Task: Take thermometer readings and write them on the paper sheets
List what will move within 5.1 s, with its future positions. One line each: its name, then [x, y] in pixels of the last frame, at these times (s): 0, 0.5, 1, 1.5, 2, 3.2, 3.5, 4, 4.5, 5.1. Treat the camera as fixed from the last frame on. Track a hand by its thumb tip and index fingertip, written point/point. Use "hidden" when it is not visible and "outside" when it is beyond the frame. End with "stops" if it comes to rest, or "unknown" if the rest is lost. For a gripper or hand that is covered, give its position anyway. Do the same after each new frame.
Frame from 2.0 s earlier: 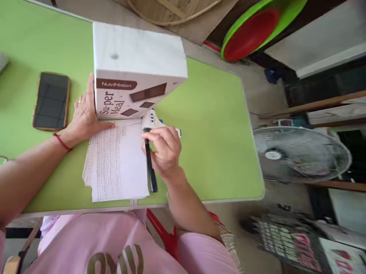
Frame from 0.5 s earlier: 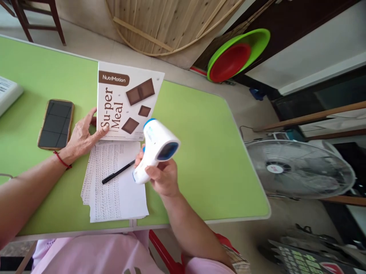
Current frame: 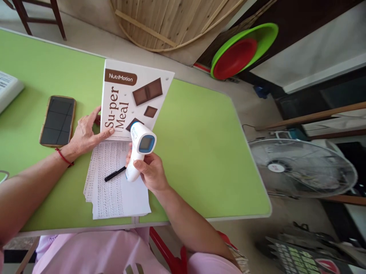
white and blue infrared thermometer: [140, 149] [140, 149] [140, 150] [139, 151] [139, 150] [139, 150] [139, 150] [160, 136] [158, 138] [161, 142]
black pen: [117, 173] [117, 173] [117, 173] [117, 173] [117, 173] [117, 173] [117, 173] [117, 173] [117, 173] [123, 155]
right hand: [131, 161]/[130, 159] [132, 161]/[130, 159] [132, 160]/[130, 158] [133, 159]/[130, 158] [133, 158]/[130, 159] [133, 159]/[129, 159] [133, 160]/[131, 158] [158, 146]/[162, 131] [162, 147]/[161, 132] [138, 156]/[135, 158]

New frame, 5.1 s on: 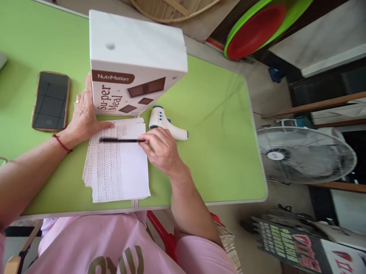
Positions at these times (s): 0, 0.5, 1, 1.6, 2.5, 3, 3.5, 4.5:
black pen: [122, 140] [155, 149] [152, 149] [152, 148] [154, 148] [157, 148] [158, 148] [136, 156]
left hand: [113, 128]/[104, 86] [114, 128]/[104, 88] [114, 127]/[102, 87] [113, 127]/[103, 88] [115, 130]/[104, 89] [111, 129]/[105, 89] [110, 128]/[105, 90] [116, 121]/[106, 86]
right hand: [138, 142]/[136, 144] [129, 141]/[133, 143] [131, 140]/[132, 145] [131, 140]/[133, 145] [132, 139]/[134, 144] [135, 139]/[136, 144] [136, 139]/[137, 145] [145, 138]/[139, 139]

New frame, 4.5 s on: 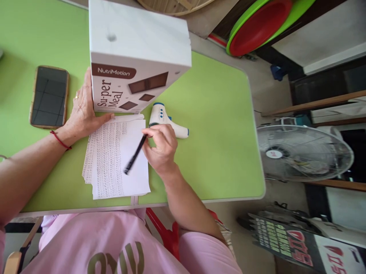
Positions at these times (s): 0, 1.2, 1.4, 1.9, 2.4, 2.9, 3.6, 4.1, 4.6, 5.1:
white and blue infrared thermometer: [166, 120] [160, 125] [144, 129] [139, 128] [139, 127] [142, 128] [155, 125] [160, 122] [165, 125] [165, 125]
black pen: [136, 154] [119, 157] [119, 157] [119, 157] [119, 157] [119, 157] [119, 157] [119, 157] [119, 157] [183, 153]
left hand: [116, 118]/[105, 81] [110, 102]/[105, 87] [110, 102]/[107, 88] [109, 102]/[107, 89] [110, 102]/[107, 87] [111, 103]/[108, 87] [113, 106]/[106, 81] [110, 104]/[102, 78] [111, 125]/[101, 79] [109, 123]/[102, 81]
right hand: [145, 135]/[139, 136] [142, 138]/[141, 141] [136, 141]/[131, 142] [127, 144]/[127, 138] [129, 144]/[126, 138] [130, 144]/[127, 140] [138, 145]/[139, 136] [159, 133]/[158, 119] [141, 135]/[135, 129] [142, 139]/[142, 139]

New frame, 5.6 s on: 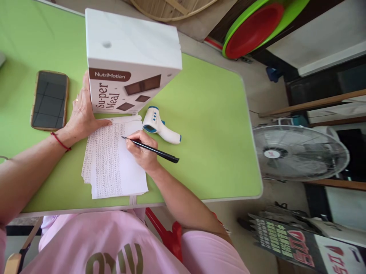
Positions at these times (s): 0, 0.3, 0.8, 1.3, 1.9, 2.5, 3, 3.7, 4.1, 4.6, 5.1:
black pen: [151, 149] [149, 149] [147, 150] [149, 149] [149, 149] [151, 149] [150, 149] [152, 149] [153, 149] [152, 148] [129, 153]
left hand: [107, 124]/[102, 86] [108, 124]/[101, 86] [107, 124]/[101, 85] [107, 124]/[102, 87] [108, 123]/[101, 85] [108, 123]/[101, 85] [109, 124]/[102, 88] [107, 123]/[101, 86] [107, 123]/[101, 87] [108, 124]/[102, 87] [112, 117]/[93, 72]
right hand: [127, 139]/[128, 144] [126, 139]/[127, 143] [125, 140]/[127, 145] [126, 140]/[129, 144] [126, 139]/[129, 143] [128, 139]/[129, 143] [127, 139]/[130, 143] [129, 138]/[132, 143] [130, 139]/[131, 143] [128, 138]/[130, 143] [146, 140]/[139, 146]

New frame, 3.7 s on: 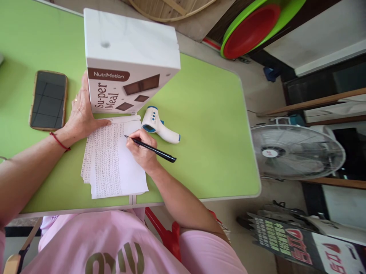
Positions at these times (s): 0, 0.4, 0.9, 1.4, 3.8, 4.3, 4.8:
white NutriMotion Super Meal box: [128, 65] [128, 65] [128, 65] [128, 65] [141, 75] hidden hidden
black pen: [151, 148] [153, 148] [151, 148] [129, 153] [119, 166] stops
stack of handwritten paper sheets: [115, 158] [115, 158] [115, 158] [115, 158] [111, 168] [113, 166] [115, 162]
left hand: [107, 123]/[100, 86] [106, 123]/[100, 87] [107, 124]/[101, 87] [111, 117]/[92, 72] [115, 130]/[121, 88] unknown
right hand: [129, 138]/[131, 143] [129, 138]/[131, 143] [127, 138]/[130, 142] [146, 140]/[138, 145] [115, 179]/[110, 136] [119, 178]/[114, 136] [120, 173]/[115, 134]

